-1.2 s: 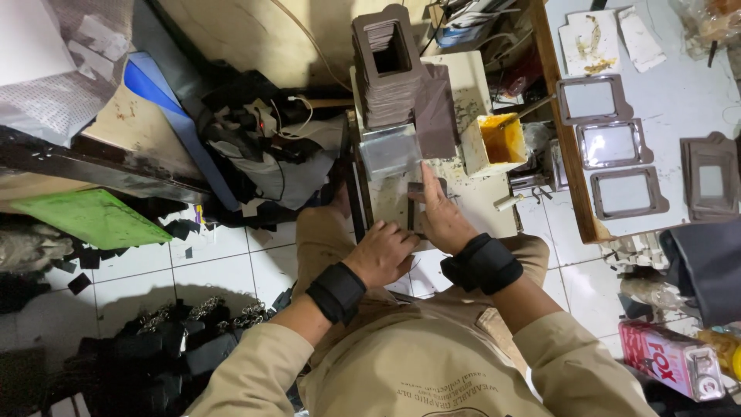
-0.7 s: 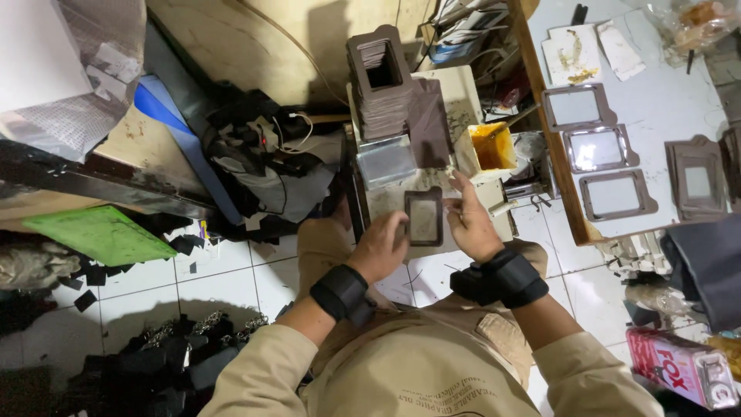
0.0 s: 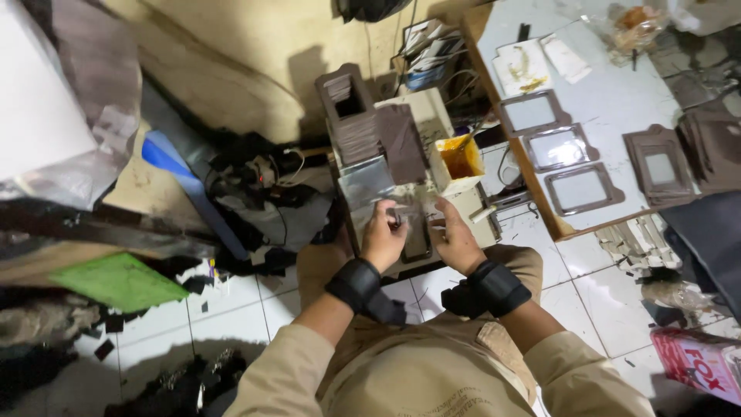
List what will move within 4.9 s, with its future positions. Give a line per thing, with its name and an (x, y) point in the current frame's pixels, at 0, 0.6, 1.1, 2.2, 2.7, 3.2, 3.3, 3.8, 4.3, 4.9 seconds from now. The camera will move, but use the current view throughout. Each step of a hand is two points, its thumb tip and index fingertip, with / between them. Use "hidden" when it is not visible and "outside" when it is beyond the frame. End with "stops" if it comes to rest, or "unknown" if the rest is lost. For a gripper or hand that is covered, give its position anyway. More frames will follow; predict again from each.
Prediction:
brown leather card-holder frame: (412, 231) (490, 220) (599, 127) (620, 101) stops
glue-stained white paper: (521, 67) (521, 67) (521, 67) (521, 67) (521, 67) (521, 67) (521, 67) (540, 58) (559, 9) (536, 39)
small translucent plastic piece: (399, 213) (452, 200) (428, 213) (407, 216) (393, 215) (393, 200) stops
left hand: (406, 225)/(394, 205) (461, 212)/(459, 182) (442, 218)/(442, 196) (419, 217)/(418, 200) (406, 222)/(404, 203) (398, 218)/(398, 201) (399, 219)/(399, 204) (394, 221)/(392, 208) stops
right hand: (434, 231)/(435, 198) (510, 207)/(513, 189) (634, 120)/(645, 107) (648, 100)/(662, 87) (582, 82)/(575, 70) (521, 102)/(526, 33) (520, 104)/(522, 35) (547, 85)/(526, 46) outside/(571, 40) (538, 50)/(520, 32)

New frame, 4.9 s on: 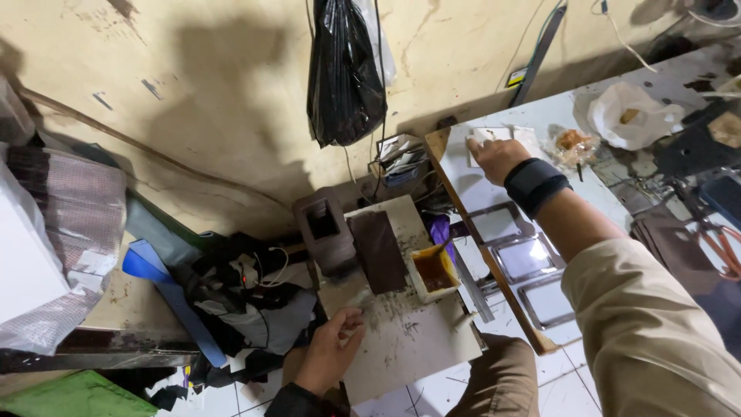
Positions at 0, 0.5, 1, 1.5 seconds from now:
glue-stained white paper: (487, 144) (522, 129) (564, 111) (509, 184)
small translucent plastic piece: (362, 305) (365, 304) (365, 313) (401, 252)
left hand: (362, 329)/(363, 314) (355, 330)/(356, 316) (369, 327)/(368, 309) (420, 255)/(412, 233)
right hand: (490, 154)/(472, 139) (518, 127)/(504, 103) (591, 114)/(583, 71) (548, 183)/(551, 191)

